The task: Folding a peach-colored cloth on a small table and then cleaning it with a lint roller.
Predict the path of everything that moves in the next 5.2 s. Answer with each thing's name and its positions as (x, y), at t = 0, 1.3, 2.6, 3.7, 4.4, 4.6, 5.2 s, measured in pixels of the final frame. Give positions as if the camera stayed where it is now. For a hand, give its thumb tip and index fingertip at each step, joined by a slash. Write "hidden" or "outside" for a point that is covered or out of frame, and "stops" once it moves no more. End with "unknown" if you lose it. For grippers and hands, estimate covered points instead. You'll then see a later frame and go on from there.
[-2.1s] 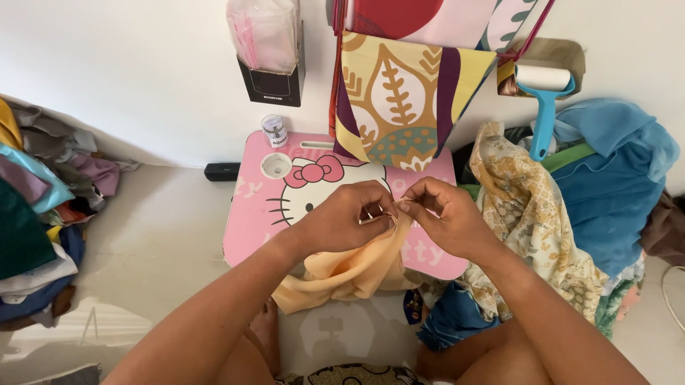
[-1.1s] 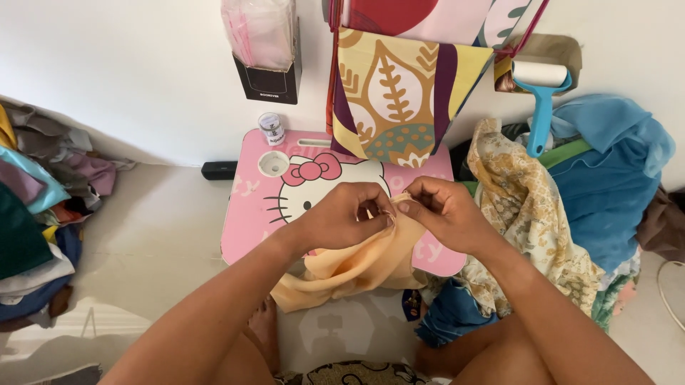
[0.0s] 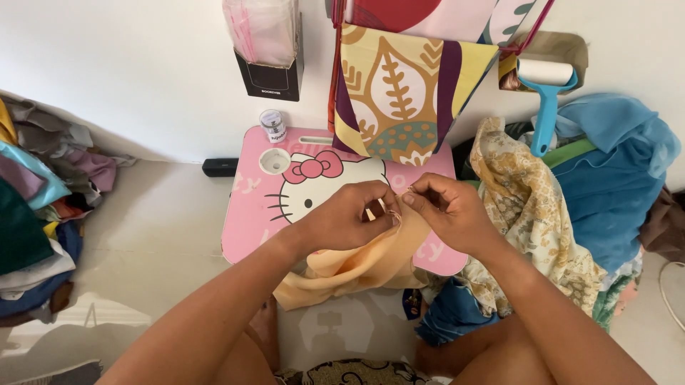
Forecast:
peach cloth: (361, 263) (360, 262) (351, 260) (401, 237) (410, 222) (394, 223) (387, 221)
left hand: (389, 221)/(392, 216) (391, 210)/(392, 207) (385, 209)/(387, 206) (349, 224)/(345, 224) (279, 209)/(281, 202) (265, 203)/(263, 200) (210, 184)/(223, 172)
right hand: (407, 197)/(409, 206) (408, 200)/(403, 207) (400, 209)/(399, 215) (516, 177)/(517, 163) (602, 150)/(606, 149) (582, 146)/(585, 144) (624, 165)/(632, 158)

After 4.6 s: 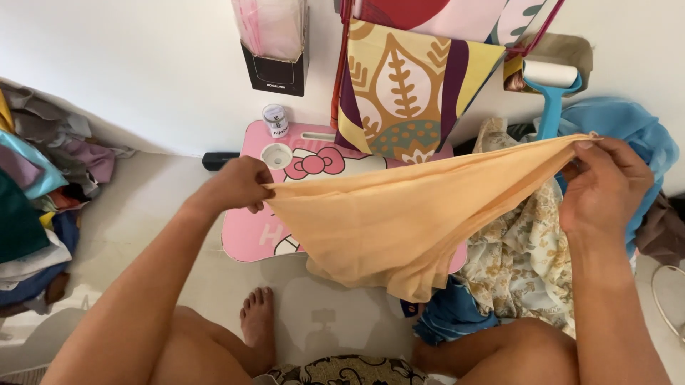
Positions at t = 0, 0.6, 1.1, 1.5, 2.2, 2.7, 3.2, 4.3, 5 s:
peach cloth: (396, 219) (391, 216) (375, 230) (371, 229) (404, 228) (395, 227) (391, 226) (366, 239) (366, 232)
left hand: (267, 196)/(265, 193) (214, 175)/(227, 163) (194, 163)/(197, 159) (191, 167)/(190, 163) (232, 199)/(257, 197) (247, 198)/(233, 199) (222, 175)/(218, 179) (190, 168)/(192, 172) (195, 161)/(195, 165)
right hand: (587, 147)/(591, 145) (628, 167)/(637, 160) (564, 170)/(569, 158) (549, 171)/(553, 158) (609, 152)/(611, 148) (617, 152)/(620, 145) (598, 152)/(597, 145) (547, 187)/(548, 171) (557, 179)/(559, 167)

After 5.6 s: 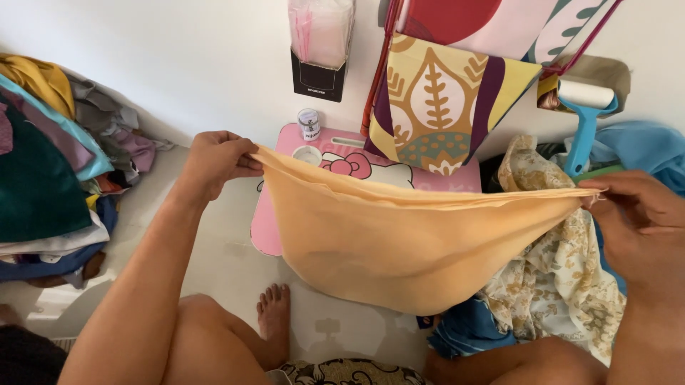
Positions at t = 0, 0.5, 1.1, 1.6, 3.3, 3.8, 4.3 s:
peach cloth: (396, 244) (399, 231) (402, 232) (410, 216) (404, 220) (410, 300) (409, 337)
left hand: (250, 145)/(250, 151) (250, 149)/(254, 149) (252, 140)/(256, 142) (249, 139)/(251, 135) (163, 119)/(130, 73) (154, 268)/(153, 268) (168, 235)/(159, 230)
right hand: (590, 198)/(593, 185) (599, 195)/(604, 181) (600, 189)/(604, 176) (624, 164)/(627, 161) outside unknown

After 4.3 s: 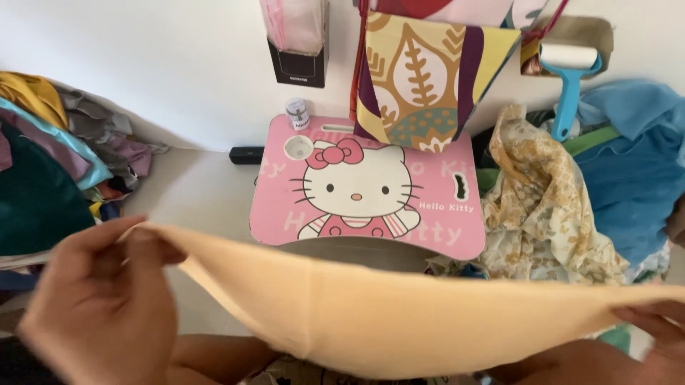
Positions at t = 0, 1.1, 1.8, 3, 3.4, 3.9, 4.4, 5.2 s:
peach cloth: (396, 319) (362, 210) (359, 215) (364, 216) (363, 220) (365, 222) stops
left hand: (144, 236)/(135, 231) (285, 160)/(280, 147) (286, 176)/(278, 156) (287, 173)/(278, 153) (275, 160)/(271, 155) (277, 204)/(272, 194) (279, 218)/(287, 210) (277, 191)/(285, 184)
right hand: (629, 324)/(663, 289) (450, 169)/(450, 171) (443, 182)/(444, 183) (451, 178)/(452, 179) (463, 189)/(466, 190) (463, 216)/(462, 213) (458, 218)/(458, 227) (456, 193)/(459, 199)

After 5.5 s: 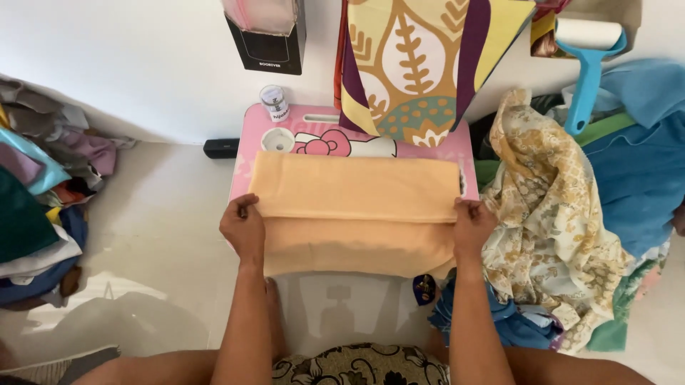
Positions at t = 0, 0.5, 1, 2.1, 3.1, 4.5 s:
left hand: (248, 208)/(255, 200) (248, 221)/(251, 207) (247, 201)/(252, 189) (290, 171)/(271, 152) (365, 228)/(361, 202) (269, 210)/(258, 189)
right hand: (456, 198)/(461, 205) (458, 201)/(459, 209) (445, 189)/(451, 188) (415, 174)/(436, 154) (464, 256)/(462, 269) (441, 226)/(438, 201)

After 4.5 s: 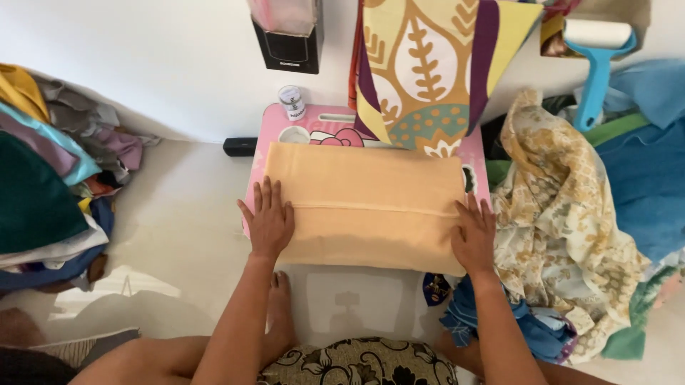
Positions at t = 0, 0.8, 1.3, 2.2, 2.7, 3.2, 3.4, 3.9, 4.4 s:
left hand: (288, 205)/(278, 184) (272, 212)/(271, 197) (271, 204)/(269, 204) (267, 204)/(255, 200) (309, 174)/(293, 154) (311, 174)/(290, 153) (302, 166)/(283, 149) (278, 212)/(274, 190) (283, 199)/(278, 182)
right hand: (455, 227)/(453, 201) (467, 208)/(461, 205) (466, 213)/(461, 208) (465, 218)/(460, 208) (411, 181)/(424, 159) (424, 174)/(448, 153) (437, 176)/(457, 153) (530, 137)/(536, 126) (585, 100)/(628, 77)

